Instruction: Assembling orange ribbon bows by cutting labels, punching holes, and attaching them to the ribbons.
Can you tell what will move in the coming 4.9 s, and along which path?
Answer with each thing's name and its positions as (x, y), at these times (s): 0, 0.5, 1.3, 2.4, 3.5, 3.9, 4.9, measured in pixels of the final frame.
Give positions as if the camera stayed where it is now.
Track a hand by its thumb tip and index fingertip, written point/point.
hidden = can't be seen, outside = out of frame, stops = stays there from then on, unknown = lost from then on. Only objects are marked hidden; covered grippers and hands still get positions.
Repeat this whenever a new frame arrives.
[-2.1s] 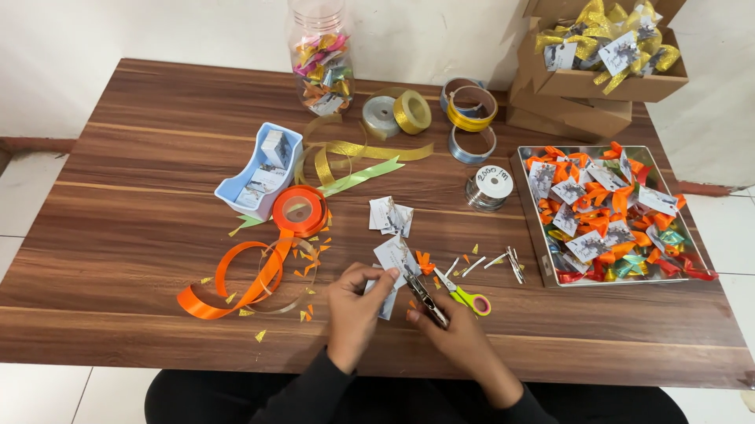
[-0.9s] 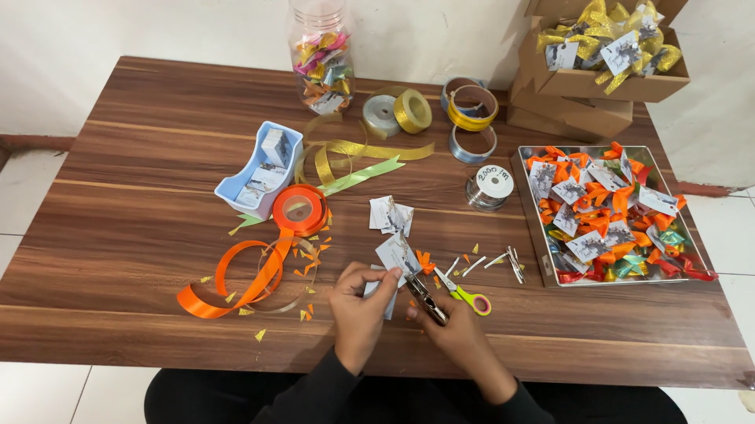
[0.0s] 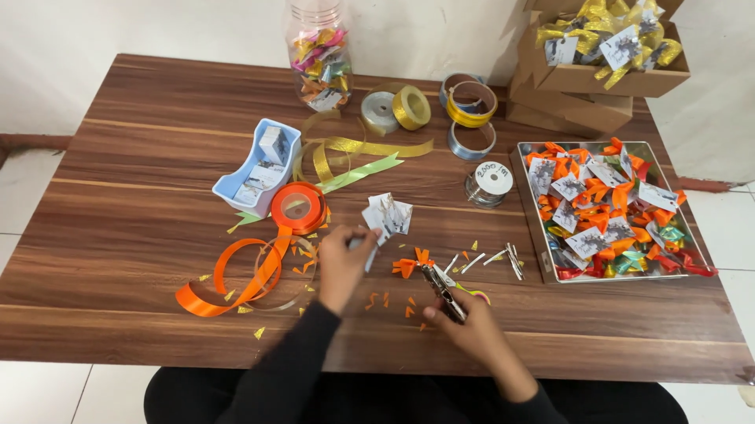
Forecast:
small printed paper label: (372, 254) (367, 226) (400, 260) (402, 261) (374, 205) (380, 208) (379, 210)
left hand: (378, 232)/(374, 239) (360, 222)/(371, 210) (384, 271)/(388, 279) (399, 266)/(386, 268) (372, 229)/(375, 212) (366, 231)/(379, 218) (330, 199)/(333, 192)
right hand: (426, 311)/(437, 314) (432, 308)/(440, 309) (421, 310)/(429, 314) (408, 314)/(428, 326) (425, 314)/(434, 315) stops

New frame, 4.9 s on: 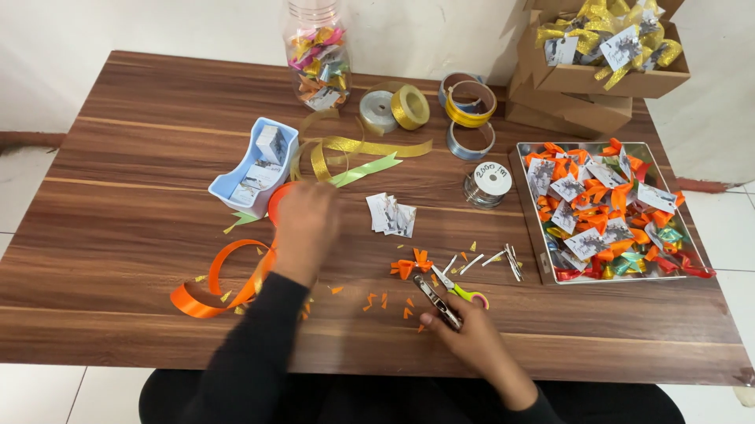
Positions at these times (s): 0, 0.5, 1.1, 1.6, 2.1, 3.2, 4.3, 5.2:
left hand: (330, 199)/(332, 192) (241, 183)/(263, 181) (293, 189)/(306, 187) (241, 195)/(260, 179) (250, 189)/(253, 187) (241, 194)/(248, 193) (362, 254)/(341, 263) (356, 247)/(356, 245)
right hand: (423, 317)/(427, 313) (423, 319)/(426, 298) (430, 319)/(433, 295) (424, 320)/(433, 321) (428, 319)/(435, 318) (431, 321)/(442, 327) (427, 328)/(438, 333) (414, 308)/(422, 314)

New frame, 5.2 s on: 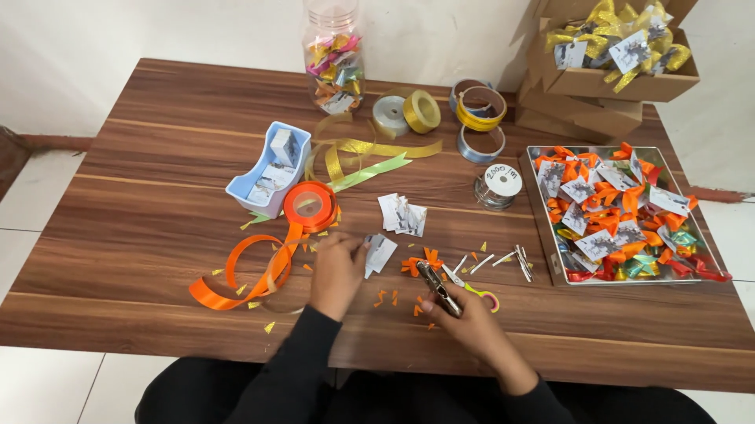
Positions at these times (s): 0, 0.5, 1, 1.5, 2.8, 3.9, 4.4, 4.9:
metal hole punch: (439, 289) (440, 287) (447, 286) (463, 265) (430, 292) (427, 288) (460, 287) (462, 290)
small printed paper label: (372, 249) (365, 252) (408, 252) (415, 273) (393, 235) (395, 235) (388, 199) (388, 201)
left hand: (366, 244)/(366, 243) (370, 250)/(370, 252) (394, 251)/(400, 250) (417, 271)/(405, 240) (397, 254)/(385, 281) (400, 255)/(386, 283) (384, 207)/(376, 229) (376, 265)/(371, 240)
right hand: (423, 305)/(431, 311) (423, 302)/(429, 306) (430, 300)/(433, 303) (434, 279)/(436, 280) (414, 304)/(422, 309) (407, 307)/(416, 300) (442, 300)/(452, 310) (442, 302)/(451, 311)

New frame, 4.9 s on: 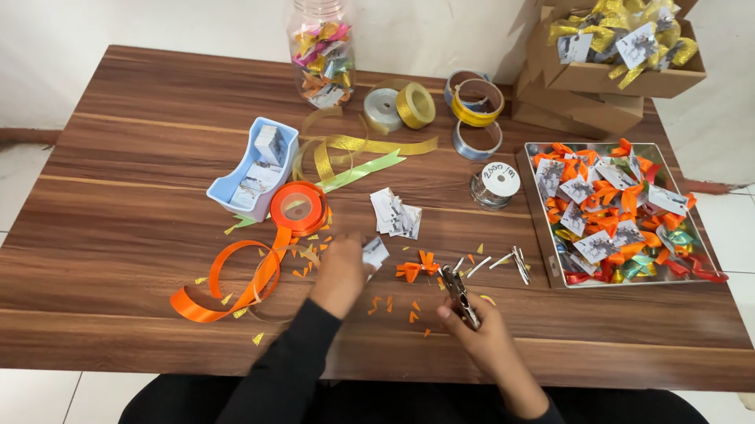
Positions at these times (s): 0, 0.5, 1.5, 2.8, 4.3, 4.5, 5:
metal hole punch: (460, 297) (466, 289) (473, 274) (429, 304) (461, 301) (459, 302) (452, 282)
small printed paper label: (375, 252) (390, 272) (417, 288) (404, 264) (380, 208) stops
small printed paper label: (359, 258) (359, 258) (359, 258) hidden (364, 281) (358, 273) (400, 308)
left hand: (370, 269)/(365, 243) (384, 270)/(400, 268) (419, 303)/(414, 317) (401, 273)/(380, 294) (356, 278)/(354, 268) (354, 270)/(354, 253) (403, 307)/(419, 284)
right hand: (440, 310)/(448, 319) (441, 305)/(445, 306) (437, 294)/(444, 282) (410, 317)/(439, 331) (440, 317)/(449, 324) (437, 318)/(447, 324) (420, 300)/(431, 294)

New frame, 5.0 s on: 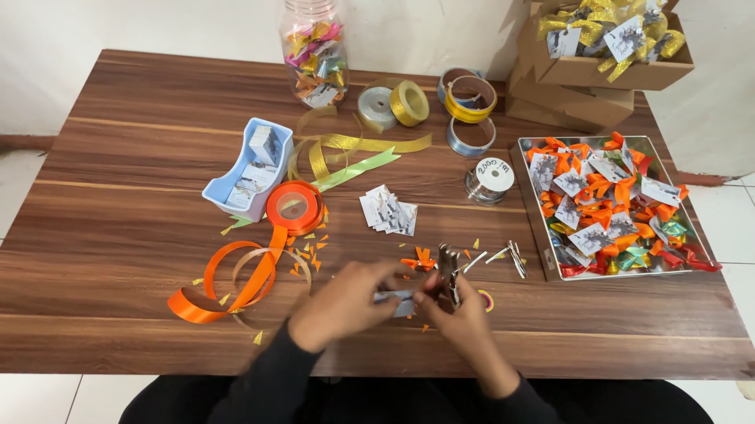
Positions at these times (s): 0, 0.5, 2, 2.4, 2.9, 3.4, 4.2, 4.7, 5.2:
metal hole punch: (448, 277) (460, 273) (421, 294) (421, 291) (416, 291) (417, 291) (489, 277) (505, 242) (486, 265)
small printed paper label: (395, 300) (412, 254) (386, 241) (396, 242) (396, 244) (398, 248) (377, 202) stops
small stack of printed paper labels: (343, 290) (343, 290) (343, 290) (343, 290) (343, 290) (343, 290) (343, 290) (361, 287) (379, 278)
left hand: (400, 302)/(415, 279) (408, 265)/(408, 281) (384, 251)/(393, 275) (394, 258)/(390, 287) (393, 259)/(386, 291) (394, 262)/(386, 291) (376, 211)/(362, 239) (355, 300)/(349, 271) (376, 280)/(370, 265)
right hand: (417, 295)/(428, 289) (425, 289)/(436, 284) (403, 311)/(413, 311) (403, 307)/(412, 308) (400, 305)/(411, 313) (402, 303)/(420, 318) (467, 295)/(476, 302) (503, 252)/(488, 258) (456, 283)/(464, 271)

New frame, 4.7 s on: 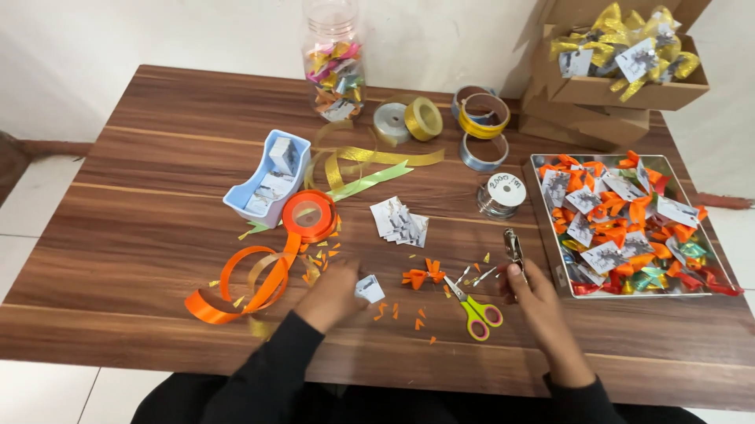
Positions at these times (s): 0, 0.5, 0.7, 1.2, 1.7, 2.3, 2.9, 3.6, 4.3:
metal hole punch: (516, 257) (496, 278) (435, 277) (421, 266) (439, 253) (433, 254) (405, 287) (404, 284) (427, 239)
small stack of printed paper labels: (369, 289) (383, 280) (403, 303) (379, 268) (366, 264) (348, 256) (326, 246) (323, 249) (350, 252)
left hand: (364, 307)/(359, 278) (385, 288)/(380, 274) (408, 310)/(393, 315) (387, 261)/(385, 256) (395, 263)/(388, 262) (391, 259)/(376, 247) (374, 253)/(365, 241) (375, 254)/(365, 244) (385, 255)/(376, 249)
right hand: (513, 266)/(498, 272) (465, 295)/(473, 283) (411, 298)/(421, 283) (394, 283)/(404, 273) (402, 272)/(422, 255) (404, 267)/(417, 257) (391, 303)/(406, 310) (388, 298)/(410, 308) (404, 262)/(410, 250)

